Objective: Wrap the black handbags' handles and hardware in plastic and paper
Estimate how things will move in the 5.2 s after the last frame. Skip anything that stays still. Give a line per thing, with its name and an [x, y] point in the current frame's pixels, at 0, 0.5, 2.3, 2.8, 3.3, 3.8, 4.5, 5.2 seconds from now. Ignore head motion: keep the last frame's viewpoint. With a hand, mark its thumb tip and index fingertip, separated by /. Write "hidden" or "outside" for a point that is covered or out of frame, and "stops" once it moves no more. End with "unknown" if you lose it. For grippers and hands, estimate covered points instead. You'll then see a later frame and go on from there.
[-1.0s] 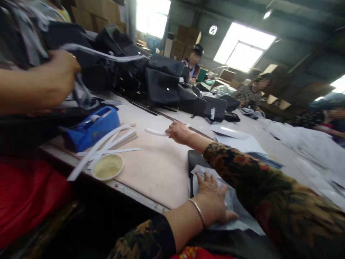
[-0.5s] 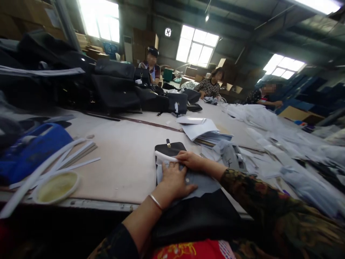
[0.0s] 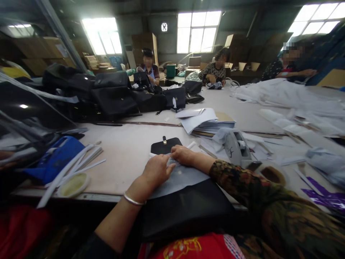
white rolled paper strip: [172, 155] [171, 155] [161, 160] [156, 158] [162, 159] [165, 159] hidden hidden
white tissue paper sheet: [180, 178] [183, 178] [184, 181] [179, 185] [182, 182] [181, 176] [183, 190] [170, 193]
left hand: [174, 163]/[170, 160] [178, 172]/[171, 157] [191, 183]/[181, 174] [184, 178]/[181, 171] [183, 171]/[176, 157] [183, 171]/[177, 158] [179, 188]/[180, 168] [173, 245]/[184, 216]
right hand: [173, 159]/[174, 162] [175, 156]/[173, 157] [179, 179]/[175, 167] [177, 181]/[172, 163] [181, 175]/[173, 162] [163, 147]/[167, 141] [179, 174]/[177, 175] [183, 177]/[177, 176]

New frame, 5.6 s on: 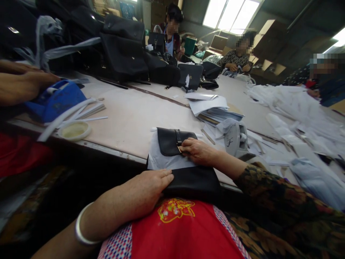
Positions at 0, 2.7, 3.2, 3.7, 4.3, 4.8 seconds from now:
white tissue paper sheet: [168, 158] [175, 157] [187, 166] [174, 157] [178, 155] [175, 153]
left hand: [165, 189]/[178, 184] [155, 144]/[152, 151] [198, 154]/[194, 140] [162, 150]/[156, 147] [165, 149]/[165, 150] [163, 128]/[168, 138]
right hand: [183, 154]/[180, 155] [202, 169]/[199, 175] [185, 151]/[182, 146] [202, 154]/[195, 151] [200, 151]/[200, 144] [199, 151]/[198, 144]

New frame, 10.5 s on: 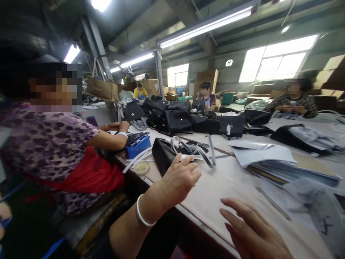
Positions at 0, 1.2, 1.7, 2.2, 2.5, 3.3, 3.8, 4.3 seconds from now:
left hand: [197, 181]/[202, 176] [207, 245]/[211, 241] unknown

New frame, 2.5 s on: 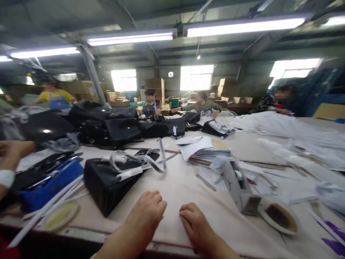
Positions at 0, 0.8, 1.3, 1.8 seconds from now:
left hand: [162, 214]/[167, 212] [126, 185]/[124, 177] [125, 182]/[126, 172] [110, 201]/[119, 176]

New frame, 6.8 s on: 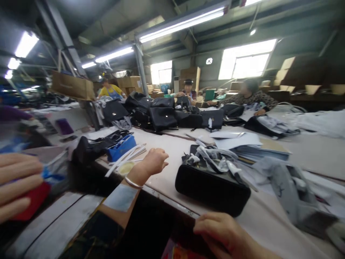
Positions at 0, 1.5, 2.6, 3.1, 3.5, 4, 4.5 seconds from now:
black handbag with plastic-wrapped handles: [212, 183] [209, 174] [208, 167] [214, 182] [214, 208] [223, 206] [232, 196]
left hand: [169, 164]/[169, 162] [206, 119]/[199, 118] [195, 149]/[194, 149] [183, 186]/[187, 179] unknown
right hand: [206, 239]/[196, 243] [234, 173]/[231, 168] [219, 140]/[216, 130] [256, 188]/[249, 177] [262, 253]/[252, 221] [252, 181]/[254, 183] [226, 134]/[221, 129]

